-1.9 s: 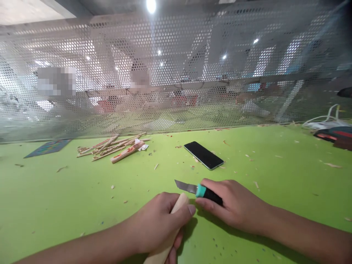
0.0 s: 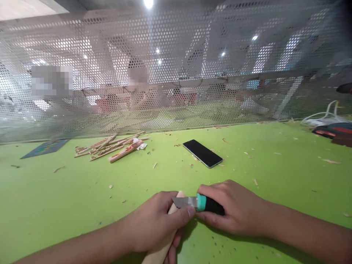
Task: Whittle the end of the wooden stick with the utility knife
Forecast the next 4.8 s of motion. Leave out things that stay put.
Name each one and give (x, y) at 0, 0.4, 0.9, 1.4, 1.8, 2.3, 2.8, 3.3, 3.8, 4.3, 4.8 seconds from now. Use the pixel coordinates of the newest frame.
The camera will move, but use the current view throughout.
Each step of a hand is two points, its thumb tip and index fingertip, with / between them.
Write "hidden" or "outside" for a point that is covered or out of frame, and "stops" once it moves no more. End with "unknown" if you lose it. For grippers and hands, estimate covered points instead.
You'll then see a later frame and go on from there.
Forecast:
left hand: (199, 211)/(185, 222) (201, 213)/(186, 223) (197, 209)/(181, 235) (198, 212)/(184, 232) (195, 217)/(183, 233) (197, 215)/(185, 231) (197, 210)/(185, 219) (197, 203)/(187, 222) (195, 204)/(186, 221) (198, 208)/(187, 223) (198, 211)/(187, 222)
right hand: (195, 217)/(208, 209) (196, 217)/(209, 210) (196, 214)/(208, 208) (195, 210)/(208, 207) (198, 211)/(208, 208) (202, 211)/(208, 208) (205, 208)/(206, 206) (204, 207)/(207, 206) (203, 206)/(206, 204) (205, 208)/(207, 206) (205, 208)/(206, 204)

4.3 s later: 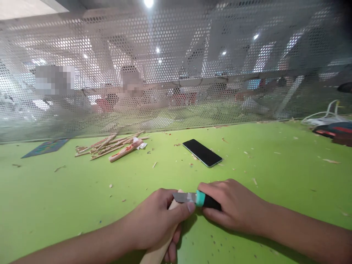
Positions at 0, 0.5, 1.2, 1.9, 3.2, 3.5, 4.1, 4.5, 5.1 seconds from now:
left hand: (197, 206)/(186, 221) (196, 209)/(185, 220) (192, 201)/(183, 222) stops
right hand: (204, 207)/(206, 205) (204, 206)/(205, 203) (204, 206)/(205, 203) (203, 206)/(206, 203) (204, 206)/(205, 203) (204, 206)/(205, 203) (192, 211)/(207, 204) stops

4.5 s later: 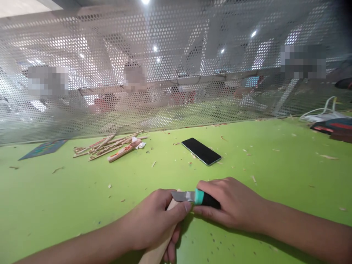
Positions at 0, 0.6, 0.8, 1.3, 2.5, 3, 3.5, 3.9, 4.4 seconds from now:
left hand: (194, 202)/(186, 218) (192, 202)/(185, 220) (193, 200)/(187, 221) (192, 204)/(186, 222) (193, 213)/(187, 220) (193, 213)/(186, 212) (194, 204)/(184, 214) (193, 202)/(183, 215) (190, 201)/(184, 212)

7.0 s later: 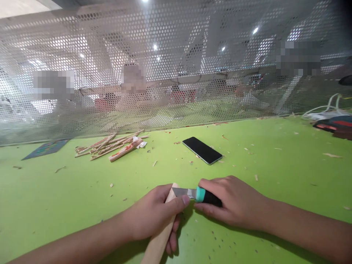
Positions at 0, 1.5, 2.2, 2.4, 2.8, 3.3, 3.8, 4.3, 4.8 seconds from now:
pale flat wooden stick: (163, 227) (162, 228) (160, 228) (156, 228) (151, 230) (148, 229) stops
left hand: (192, 197)/(182, 214) (193, 197)/(180, 219) (195, 202)/(182, 214) (194, 203)/(178, 216) (197, 218)/(186, 218) (197, 214)/(187, 216) (197, 202)/(178, 213) (195, 208)/(184, 213) (197, 207)/(183, 215)

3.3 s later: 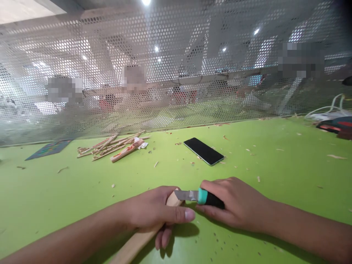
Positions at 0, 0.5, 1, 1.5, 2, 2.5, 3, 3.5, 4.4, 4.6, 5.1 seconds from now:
left hand: (199, 215)/(189, 217) (200, 204)/(180, 214) (197, 209)/(186, 215) (199, 208)/(185, 216) (198, 208)/(187, 214) (199, 208)/(184, 215) (198, 218)/(185, 217) (199, 209)/(184, 214) (200, 204)/(181, 215) stops
right hand: (195, 208)/(210, 204) (195, 209)/(210, 204) (195, 209)/(210, 204) (196, 209)/(211, 205) (196, 209)/(211, 205) (196, 210)/(211, 205) (196, 213)/(212, 206) (197, 215)/(212, 206) (197, 211)/(212, 207) stops

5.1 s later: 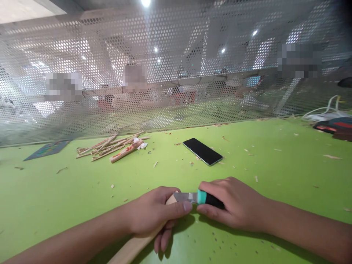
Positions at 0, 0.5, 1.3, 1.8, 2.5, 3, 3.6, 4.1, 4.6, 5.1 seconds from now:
left hand: (197, 203)/(180, 215) (191, 191)/(180, 215) (196, 198)/(180, 216) (196, 193)/(179, 217) (196, 193)/(177, 219) (195, 195)/(178, 218) (194, 192)/(180, 218) (197, 201)/(180, 217) (199, 207)/(179, 217) (198, 206)/(179, 218)

